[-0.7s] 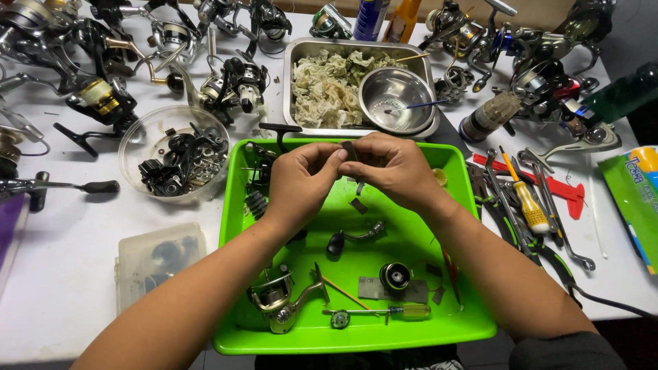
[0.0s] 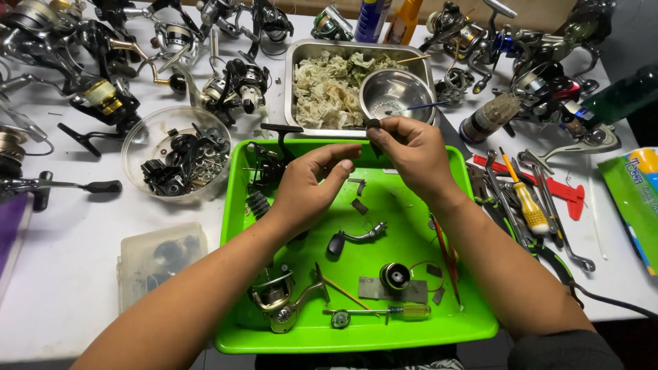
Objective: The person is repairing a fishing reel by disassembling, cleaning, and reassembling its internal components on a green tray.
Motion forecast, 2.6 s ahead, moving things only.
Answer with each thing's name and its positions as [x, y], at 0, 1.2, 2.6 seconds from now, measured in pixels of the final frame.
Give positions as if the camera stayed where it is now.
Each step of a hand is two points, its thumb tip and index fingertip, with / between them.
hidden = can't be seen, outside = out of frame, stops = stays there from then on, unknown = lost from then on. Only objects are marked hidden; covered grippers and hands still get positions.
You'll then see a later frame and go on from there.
left hand: [348, 161]/[360, 141] [337, 154]/[348, 136] [257, 97]/[261, 78]

